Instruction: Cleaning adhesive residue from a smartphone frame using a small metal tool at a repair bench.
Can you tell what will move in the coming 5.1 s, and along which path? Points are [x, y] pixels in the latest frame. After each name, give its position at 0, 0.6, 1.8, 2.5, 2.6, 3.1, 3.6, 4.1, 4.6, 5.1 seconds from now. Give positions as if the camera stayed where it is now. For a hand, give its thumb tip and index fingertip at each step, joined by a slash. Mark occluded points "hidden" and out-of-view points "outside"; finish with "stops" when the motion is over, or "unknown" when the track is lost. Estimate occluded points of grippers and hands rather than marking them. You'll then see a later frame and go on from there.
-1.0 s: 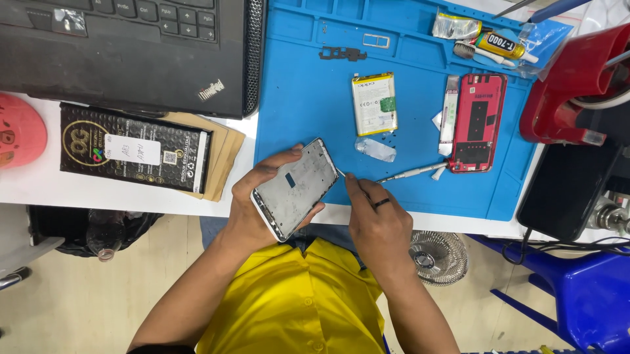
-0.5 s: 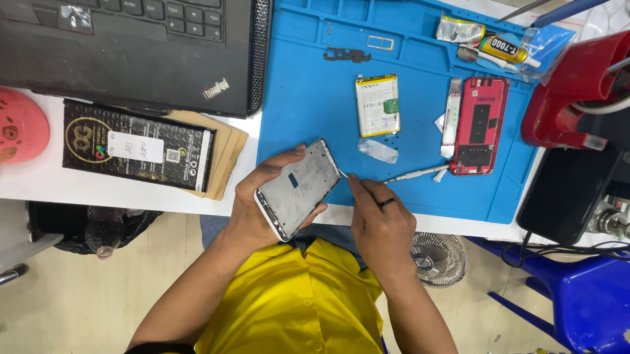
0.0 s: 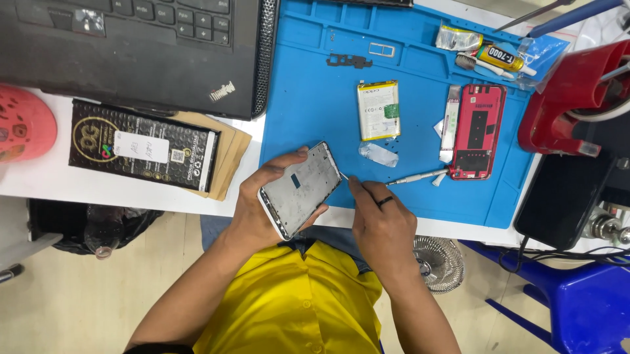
silver smartphone frame: [300, 190] [299, 190] [295, 188] [297, 191] [297, 191] [305, 201] [303, 200] [302, 206] [294, 207] [300, 210]
small metal scraping tool: [345, 177] [337, 162] [332, 158] [331, 150] [331, 148] [348, 152] [359, 156] [346, 152] [413, 154] [344, 166]
left hand: [324, 209]/[284, 172] [323, 209]/[283, 173] [322, 205]/[282, 169] [322, 208]/[283, 171] [322, 206]/[283, 171] [322, 230]/[299, 199] [321, 232]/[294, 200] [321, 235]/[289, 205] [296, 238]/[268, 204] [312, 231]/[287, 211]
right hand: [365, 194]/[349, 181] [355, 180]/[340, 164] [352, 173]/[338, 162] [345, 166]/[333, 157] [345, 165]/[334, 155] [342, 153]/[338, 152] [360, 157]/[355, 163] [343, 162]/[342, 159] [408, 156]/[406, 158] [345, 165]/[342, 163]

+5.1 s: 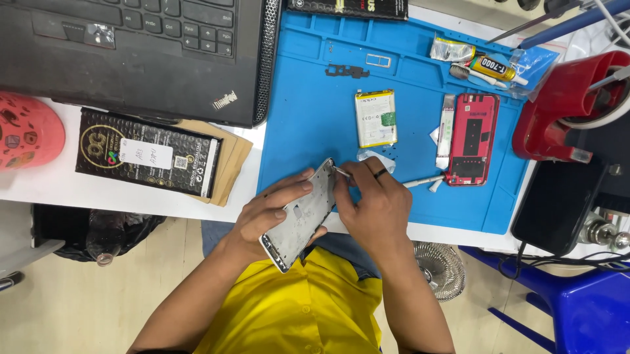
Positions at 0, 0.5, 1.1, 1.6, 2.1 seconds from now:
silver smartphone frame: [300, 214] [301, 217] [294, 203] [298, 194] [297, 193]
small metal scraping tool: [343, 172] [352, 172] [413, 156] [371, 159] [331, 163]
left hand: [312, 235]/[287, 215] [311, 243]/[289, 218] [317, 222]/[282, 189] [321, 213]/[279, 179] [321, 211]/[279, 175]
right hand: [343, 171]/[341, 169] [349, 178]/[350, 176] [413, 161]/[407, 157] [390, 166]/[392, 145] [343, 176]/[335, 162]

